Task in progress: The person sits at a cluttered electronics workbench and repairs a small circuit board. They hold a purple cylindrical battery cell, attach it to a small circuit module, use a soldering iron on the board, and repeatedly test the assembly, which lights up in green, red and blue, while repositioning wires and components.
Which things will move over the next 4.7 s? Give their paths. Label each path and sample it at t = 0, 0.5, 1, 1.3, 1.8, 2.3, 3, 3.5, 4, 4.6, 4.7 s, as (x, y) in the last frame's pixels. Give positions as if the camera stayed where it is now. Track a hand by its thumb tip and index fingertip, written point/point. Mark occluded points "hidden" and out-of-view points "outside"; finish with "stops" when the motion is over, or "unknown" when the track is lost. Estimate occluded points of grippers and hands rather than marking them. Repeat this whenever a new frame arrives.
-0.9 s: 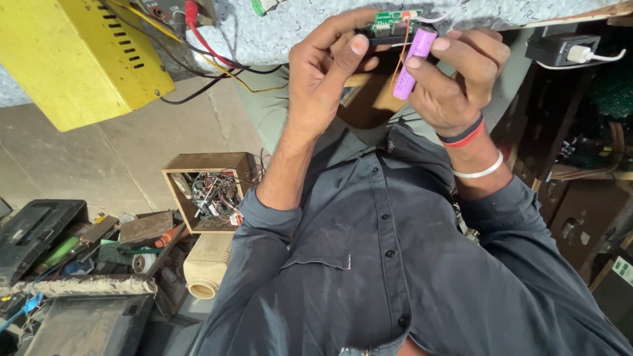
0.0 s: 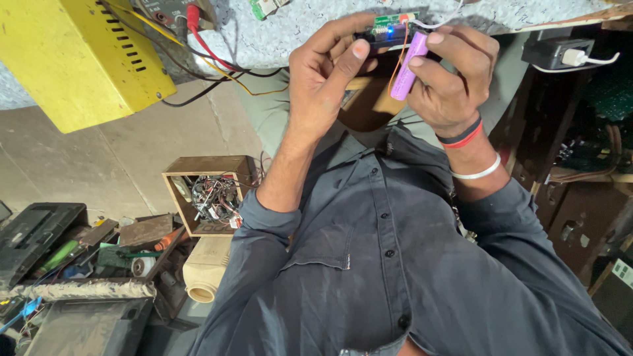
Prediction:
purple cylindrical battery cell: (408, 66) (405, 66) (404, 67) (403, 66) (419, 48) (419, 48) (420, 53) (421, 50) (437, 31) hidden hidden
green circuit module with black panel: (388, 31) (387, 29) (387, 31) (388, 30) (381, 27) (379, 29) (380, 34) (382, 32) (388, 31) (398, 17) (397, 15)
white charging cable: (440, 23) (448, 12) (449, 13) (448, 13) (447, 0) (445, 2) (447, 7) (446, 4) outside outside outside
left hand: (364, 47)/(370, 25) (361, 44)/(370, 19) (363, 44)/(371, 20) (362, 44)/(370, 21) (364, 45)/(356, 17) (360, 49)/(350, 20) (365, 51)/(353, 30) (364, 51)/(354, 31) (376, 50)/(365, 26) (400, 59)/(401, 55) (398, 55)/(399, 48)
right hand: (406, 47)/(416, 63) (403, 46)/(413, 61) (401, 48)/(414, 61) (398, 47)/(414, 59) (409, 36)/(428, 39) (407, 35)/(429, 39) (409, 38)/(431, 47) (406, 38)/(434, 42) (416, 28)/(440, 19) (422, 4)/outside (417, 1)/outside

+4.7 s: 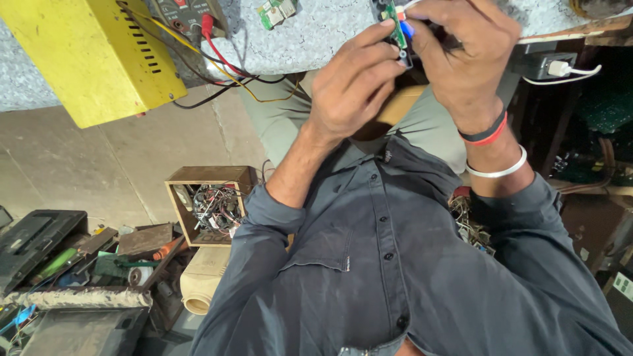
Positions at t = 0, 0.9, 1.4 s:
purple cylindrical battery cell: hidden (411, 48) (402, 60)
green circuit module with black panel: (395, 29) (397, 8) (383, 38)
left hand: (396, 66)/(396, 58) (389, 17)/(386, 11) (397, 60)/(378, 28)
right hand: (413, 17)/(418, 12) (404, 12)/(401, 8) (398, 28)/(401, 19)

